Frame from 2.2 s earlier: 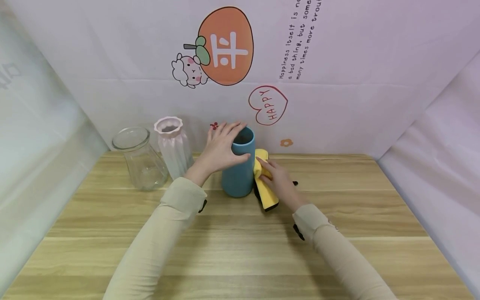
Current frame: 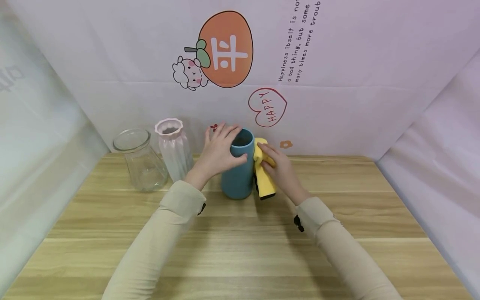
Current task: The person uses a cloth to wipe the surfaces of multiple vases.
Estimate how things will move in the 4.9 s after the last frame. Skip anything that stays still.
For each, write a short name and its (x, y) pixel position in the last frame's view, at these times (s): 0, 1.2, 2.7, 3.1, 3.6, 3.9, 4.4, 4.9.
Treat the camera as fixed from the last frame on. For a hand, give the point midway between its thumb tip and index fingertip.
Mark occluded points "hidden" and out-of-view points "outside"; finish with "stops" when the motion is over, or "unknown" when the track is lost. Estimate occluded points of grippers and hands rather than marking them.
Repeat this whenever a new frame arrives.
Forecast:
yellow cloth with black trim: (263, 170) (266, 186) (266, 186) (264, 174) (263, 156) (263, 167) (263, 182) (262, 161)
right hand: (264, 153) (264, 172) (263, 173) (264, 159) (264, 140) (264, 151) (263, 165) (267, 145)

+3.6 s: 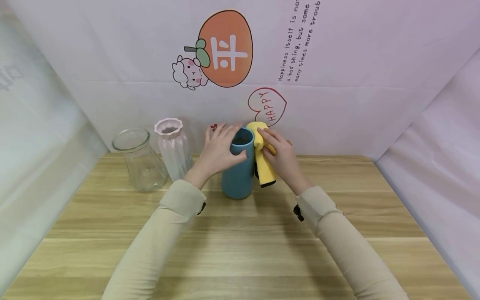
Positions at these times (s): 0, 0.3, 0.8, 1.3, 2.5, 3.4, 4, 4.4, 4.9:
yellow cloth with black trim: (263, 156) (262, 167) (263, 182) (262, 161) (266, 182) (258, 152) (260, 176) stops
right hand: (264, 140) (263, 150) (262, 165) (267, 145) (263, 172) (260, 137) (260, 163) (262, 170) (262, 167)

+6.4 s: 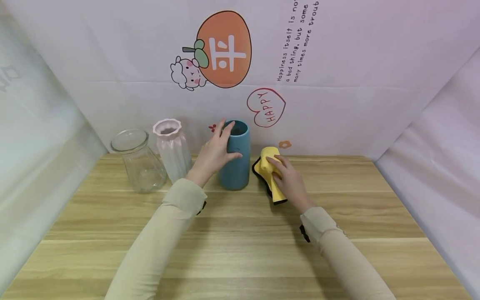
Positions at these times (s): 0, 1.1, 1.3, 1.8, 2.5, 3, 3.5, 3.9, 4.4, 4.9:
blue vase: (235, 160) (234, 154) (233, 153) stops
left hand: (243, 138) (241, 131) (240, 130) (240, 129) (211, 115) (180, 119) (176, 128) stops

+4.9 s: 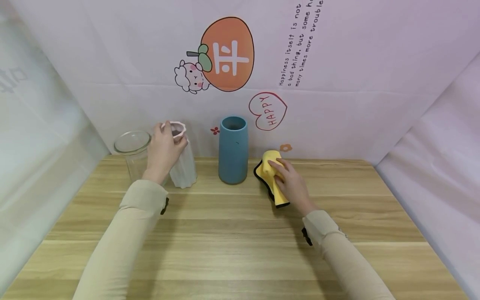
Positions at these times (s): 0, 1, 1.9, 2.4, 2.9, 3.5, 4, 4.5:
yellow cloth with black trim: (271, 178) (268, 174) (261, 171) (258, 170) (254, 172) (249, 172) (247, 175) (244, 177)
pale pink ribbed vase: (181, 158) (194, 163) (205, 167) (213, 171) (218, 173) (223, 174) stops
left hand: (180, 129) (197, 135) (212, 141) (220, 145) (226, 147) (232, 148) stops
right hand: (276, 169) (273, 165) (263, 160) (259, 160) (254, 162) (248, 165) (243, 169) (241, 172)

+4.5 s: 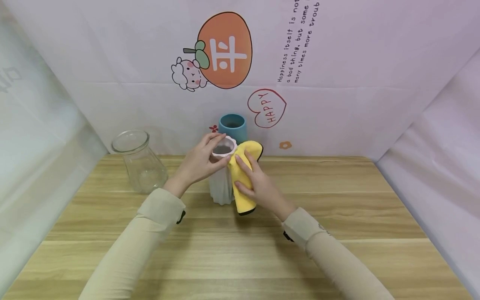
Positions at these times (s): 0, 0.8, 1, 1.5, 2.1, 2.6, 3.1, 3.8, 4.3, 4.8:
yellow cloth with black trim: (244, 175) (246, 177) (249, 181) (252, 187) (255, 191) (258, 194) (256, 186) (251, 176) (254, 187) (261, 192)
right hand: (241, 170) (244, 173) (246, 177) (249, 185) (249, 190) (251, 195) (254, 179) (248, 167) (251, 179) (253, 192)

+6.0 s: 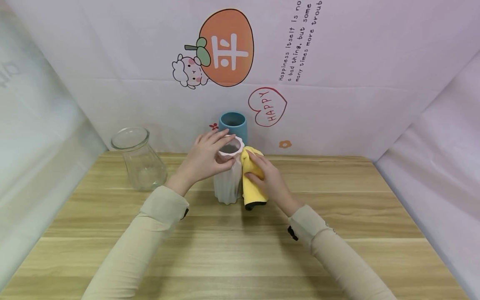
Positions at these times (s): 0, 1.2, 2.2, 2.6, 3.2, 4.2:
yellow cloth with black trim: (253, 178) (254, 170) (254, 189) (256, 190) (253, 170) (258, 193)
right hand: (251, 163) (252, 157) (249, 179) (251, 178) (251, 155) (251, 186)

